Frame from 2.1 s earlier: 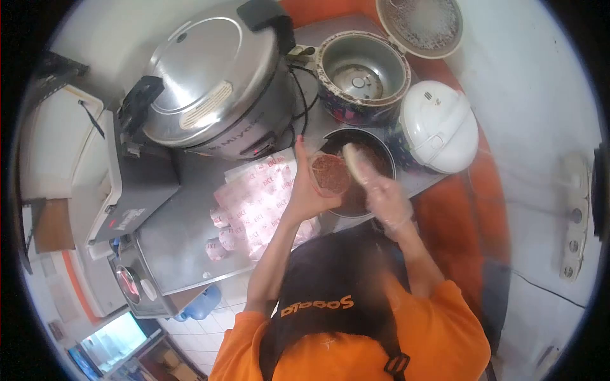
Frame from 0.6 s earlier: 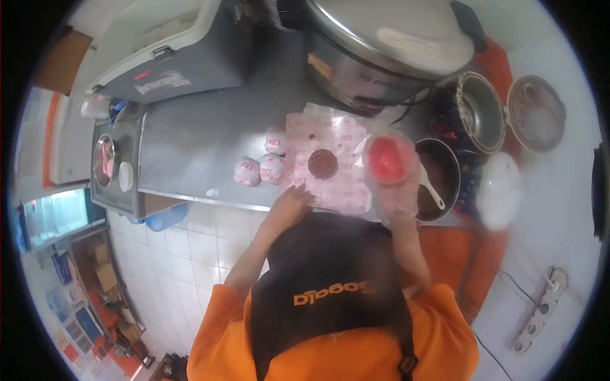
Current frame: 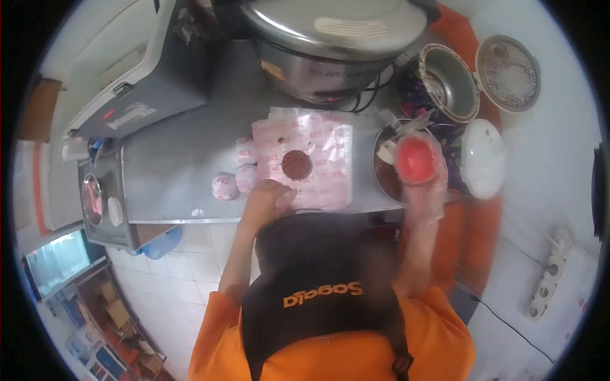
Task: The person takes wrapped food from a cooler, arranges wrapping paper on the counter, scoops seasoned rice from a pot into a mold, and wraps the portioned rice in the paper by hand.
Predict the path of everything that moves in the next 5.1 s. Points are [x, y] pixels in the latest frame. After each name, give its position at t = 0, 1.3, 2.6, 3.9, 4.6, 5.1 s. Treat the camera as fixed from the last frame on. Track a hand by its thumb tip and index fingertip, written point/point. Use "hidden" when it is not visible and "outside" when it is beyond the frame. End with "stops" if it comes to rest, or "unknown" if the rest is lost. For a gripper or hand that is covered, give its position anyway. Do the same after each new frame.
red plastic rice mold: [416, 159] [392, 146] [392, 146] [392, 146] [392, 146] hidden
pink printed rice wrapper: [300, 165] [296, 166] [295, 162] [299, 166] [295, 162] [289, 219]
left hand: [288, 203]/[289, 192] [280, 187]/[275, 179] [301, 185]/[303, 168] [281, 183]/[282, 175] [281, 170]/[280, 164] [274, 204]/[269, 190]
right hand: [441, 154]/[426, 140] [316, 180]/[314, 171] [333, 181]/[336, 176] [324, 178]/[323, 168] [312, 168]/[310, 160] [280, 215]/[269, 205]

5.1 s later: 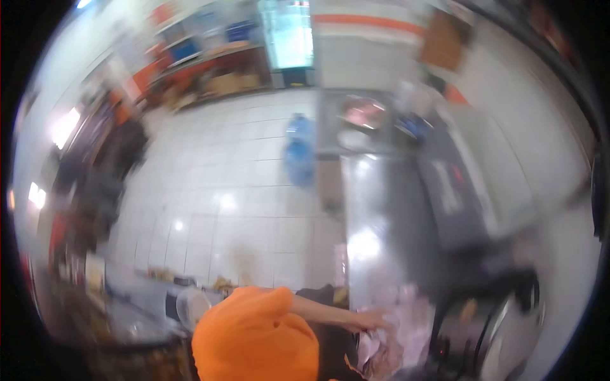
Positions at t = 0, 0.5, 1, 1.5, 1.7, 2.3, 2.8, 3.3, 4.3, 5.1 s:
pink printed rice wrapper: [378, 343] [382, 297] [368, 276] [394, 282] [414, 292] [451, 285] [402, 272] stops
left hand: [389, 331]/[398, 326] [373, 306]/[377, 302] [362, 291]/[360, 253] [315, 293]/[317, 266] [297, 316]/[296, 291] [294, 337]/[294, 319] [298, 322]/[299, 307] [295, 311]/[296, 296] [282, 322]/[281, 309] [282, 330]/[280, 319]
right hand: [382, 337]/[389, 328] [367, 296]/[369, 285] [329, 272]/[329, 262] [369, 276]/[370, 266] [385, 283]/[387, 274] [455, 283]/[461, 279] [402, 266]/[417, 255] [380, 274]/[398, 259] [385, 271]/[410, 265] [386, 270]/[414, 261]

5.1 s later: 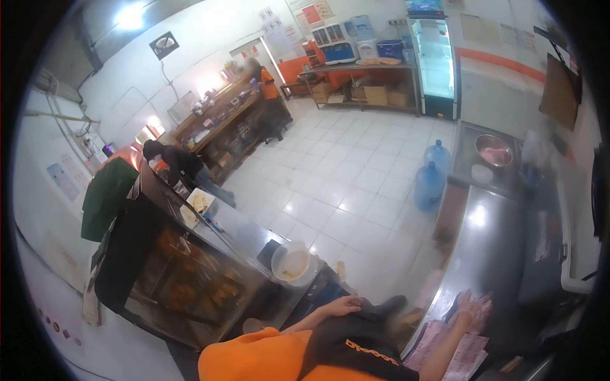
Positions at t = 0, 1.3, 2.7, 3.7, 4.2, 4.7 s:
red plastic rice mold: hidden outside outside [448, 338] [449, 344] [434, 364]
left hand: [359, 309]/[361, 301] [405, 272]/[408, 268] outside [433, 363]/[461, 326] [443, 372]/[473, 341] outside/[451, 374]
right hand: [471, 290]/[495, 292] [470, 294]/[493, 297] outside [452, 378]/[452, 377] outside outside

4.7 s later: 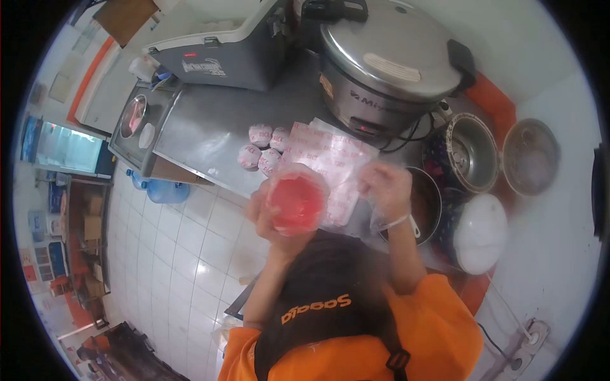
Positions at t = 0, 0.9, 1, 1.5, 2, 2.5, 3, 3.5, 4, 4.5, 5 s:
red plastic rice mold: [295, 202] [281, 215] [278, 217] [277, 224] [297, 221] [195, 221] [270, 186] [357, 223] [362, 232] stops
white rice paddle: [414, 225] [414, 225] [414, 225] [414, 225] [414, 225] [414, 225] [414, 225] [403, 197] [410, 217] [397, 210] [404, 202]
left hand: [320, 202]/[276, 200] [303, 204]/[259, 227] [299, 207]/[254, 231] [301, 215]/[253, 232] [290, 257]/[275, 231] [204, 217]/[152, 235] [289, 209]/[235, 145] [360, 240]/[380, 205] [363, 244]/[380, 210] [363, 244]/[379, 212] [360, 246]/[376, 213]
right hand: [362, 173]/[360, 178] [337, 196]/[336, 184] [335, 195]/[334, 182] [330, 183]/[326, 179] [329, 186]/[329, 184] [427, 147]/[424, 140] [280, 185]/[291, 150] [405, 205]/[410, 206] [413, 223]/[413, 220] [397, 212]/[403, 211] [408, 206]/[412, 201]

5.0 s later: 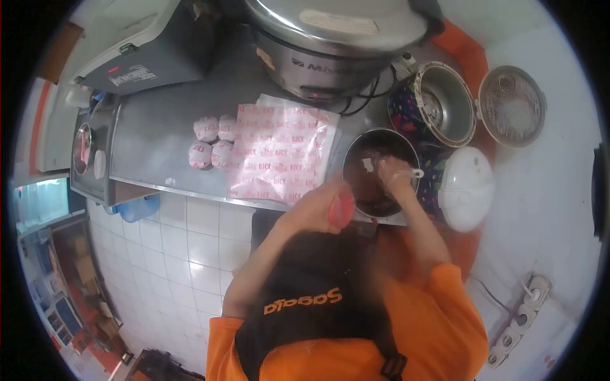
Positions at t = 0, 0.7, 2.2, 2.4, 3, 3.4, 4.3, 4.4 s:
red plastic rice mold: [340, 209] [354, 175] [361, 177] [374, 167] [369, 165] [368, 168] [340, 169] [329, 172]
white rice paddle: [377, 168] [406, 177] [400, 169] [391, 167] [399, 173] [392, 169] stops
left hand: [338, 230]/[348, 192] [369, 197]/[361, 139] [369, 201]/[370, 143] [387, 187]/[382, 139] [382, 192]/[383, 142] [379, 192]/[378, 141] [358, 196]/[327, 140] [341, 202]/[308, 147]
right hand: [383, 170]/[386, 164] [414, 177]/[410, 155] [406, 177]/[406, 155] [402, 195]/[397, 168] [405, 192]/[404, 167] [402, 184]/[396, 171] [366, 159]/[342, 154] [349, 159]/[324, 155]

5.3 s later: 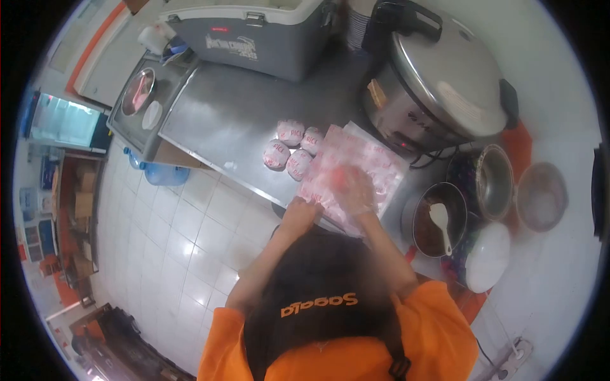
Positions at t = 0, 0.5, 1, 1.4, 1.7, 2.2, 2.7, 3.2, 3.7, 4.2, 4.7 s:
red plastic rice mold: [342, 180] [407, 171] [411, 176] [411, 176] [411, 176] [411, 176] [411, 176] [411, 176] [411, 176] [411, 176] hidden
pink printed rice wrapper: [347, 181] [344, 184] [344, 185] [340, 181] [342, 181] [344, 175] [346, 181] [339, 189] [339, 182] [355, 189] [329, 193]
left hand: [313, 214]/[316, 212] [313, 213]/[315, 213] [330, 197]/[332, 184] [312, 184]/[305, 174] [342, 210]/[352, 196] [341, 202]/[347, 191] [342, 180]/[343, 160] [322, 198]/[324, 193] [322, 184]/[324, 178] [334, 177]/[339, 174] [339, 238]/[340, 222]
right hand: [335, 187]/[344, 167] [400, 171]/[413, 159] [353, 205]/[358, 185] [369, 186]/[368, 185] [374, 185]/[374, 181] [367, 197]/[367, 194] [362, 189]/[363, 182] [357, 203]/[353, 197] [355, 191]/[358, 181] [356, 192]/[355, 181] [346, 235]/[345, 229]

